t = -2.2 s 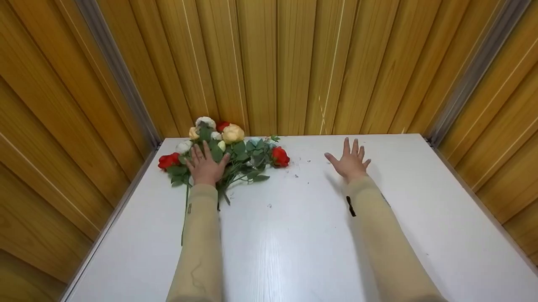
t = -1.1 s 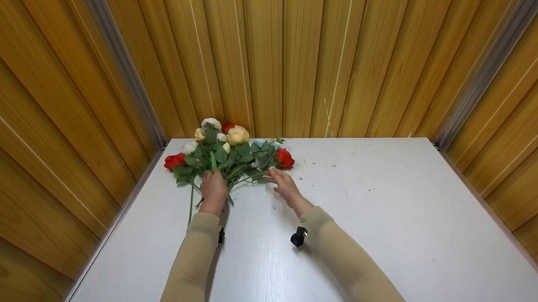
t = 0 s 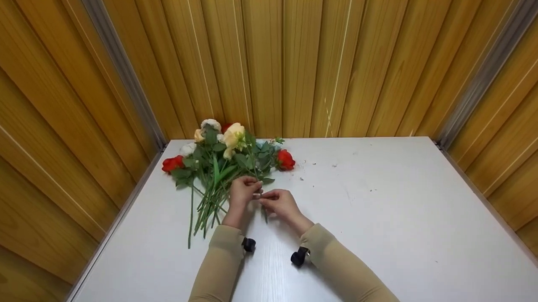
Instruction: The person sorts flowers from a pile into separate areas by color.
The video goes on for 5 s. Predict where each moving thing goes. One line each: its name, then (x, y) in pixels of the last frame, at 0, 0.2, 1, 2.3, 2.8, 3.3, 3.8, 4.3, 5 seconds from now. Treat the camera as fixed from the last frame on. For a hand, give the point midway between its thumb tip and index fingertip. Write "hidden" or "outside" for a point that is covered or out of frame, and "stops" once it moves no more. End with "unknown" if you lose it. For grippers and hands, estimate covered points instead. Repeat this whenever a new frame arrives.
peach rose with leaves: (247, 163) (256, 158) (334, 139) hidden (428, 163) stops
white tulip: (219, 175) (219, 175) (219, 175) (223, 174) (227, 172) (234, 166) (257, 153) (270, 150) (283, 156)
left hand: (264, 185) (275, 183) (227, 183) (222, 196) (226, 193) (234, 183) (254, 167) (276, 167) (268, 171)
right hand: (265, 202) (276, 202) (349, 180) unknown

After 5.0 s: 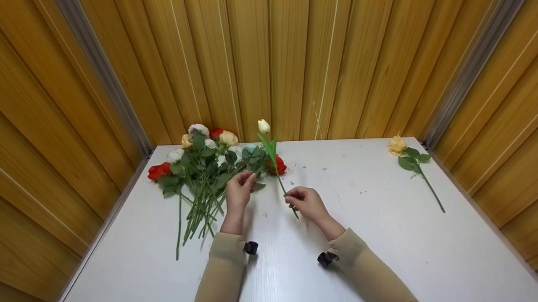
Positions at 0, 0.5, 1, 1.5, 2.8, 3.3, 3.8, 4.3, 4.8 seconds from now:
white tulip: (274, 161) (308, 151) (348, 154) (365, 167) stops
peach rose with leaves: (192, 158) (192, 158) (192, 158) (193, 159) (200, 164) (208, 150) (246, 144) (270, 150) (274, 149)
left hand: (258, 176) (224, 183) (216, 191) (218, 183) (220, 180) (228, 173) (261, 175) (284, 183) (279, 181)
right hand: (289, 201) (320, 185) (360, 184) (377, 191) (379, 189) (352, 179) (300, 195) (283, 206) (290, 203)

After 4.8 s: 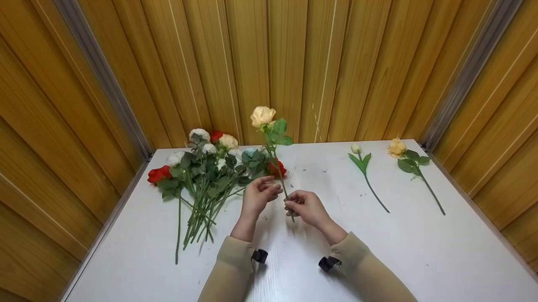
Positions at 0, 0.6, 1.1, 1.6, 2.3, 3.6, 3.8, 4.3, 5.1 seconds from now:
peach rose with leaves: (274, 152) (334, 126) (387, 138) (417, 156) (416, 167) stops
cream rose with bare stem: (223, 159) (223, 159) (223, 159) (223, 159) (219, 163) (217, 154) (222, 142) (247, 137) (259, 151)
left hand: (279, 184) (220, 183) (194, 196) (191, 203) (201, 204) (222, 190) (236, 185) (268, 182) (278, 181)
right hand: (290, 206) (343, 178) (394, 181) (422, 197) (424, 204) (420, 189) (397, 179) (313, 193) (280, 221)

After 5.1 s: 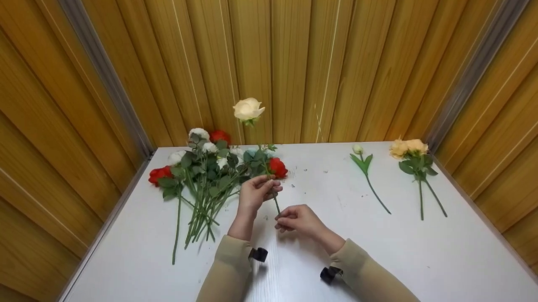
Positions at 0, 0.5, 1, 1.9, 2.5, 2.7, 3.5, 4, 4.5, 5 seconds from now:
cream rose with bare stem: (261, 151) (273, 154) (300, 137) (409, 139) (417, 162) (417, 167) stops
long-stemmed white rose: (180, 188) (180, 188) (180, 188) (180, 188) (181, 188) (181, 188) (179, 179) (178, 168) (198, 151) (220, 136)
left hand: (280, 182) (288, 185) (246, 176) (181, 203) (189, 214) (189, 216) (191, 207) (189, 194) (208, 181) (235, 168)
right hand: (282, 222) (287, 210) (314, 189) (413, 184) (428, 202) (431, 203) (434, 206) (434, 195) (396, 174) (337, 180)

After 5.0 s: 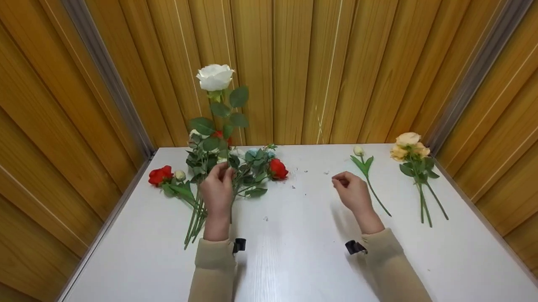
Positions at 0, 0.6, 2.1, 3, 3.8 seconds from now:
long-stemmed white rose: (222, 137) (278, 152) (332, 172) (338, 179) (333, 178)
light blue flower sprig: (243, 169) (243, 169) (243, 170) (227, 171) (232, 169)
left hand: (236, 169) (290, 184) (228, 204) (216, 207) (228, 201)
right hand: (338, 182) (290, 209) (345, 209) (350, 213) (346, 213)

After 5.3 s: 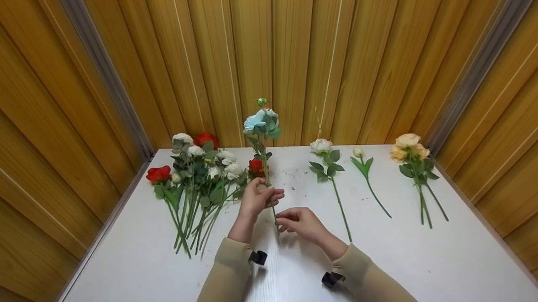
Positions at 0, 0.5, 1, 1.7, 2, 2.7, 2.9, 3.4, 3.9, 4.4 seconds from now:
light blue flower sprig: (264, 157) (272, 161) (291, 169) (299, 175) stops
red rose: (240, 183) (240, 183) (240, 183) (236, 186) (235, 184) (238, 165) (242, 161) (264, 167) (260, 171) (258, 176)
left hand: (276, 189) (272, 190) (233, 196) (223, 207) (226, 206) (239, 188) (247, 185) (273, 190) (257, 189) (230, 212)
right hand: (283, 222) (288, 222) (302, 219) (311, 223) (313, 225) (305, 222) (291, 226) (275, 227) (272, 218) (270, 219)

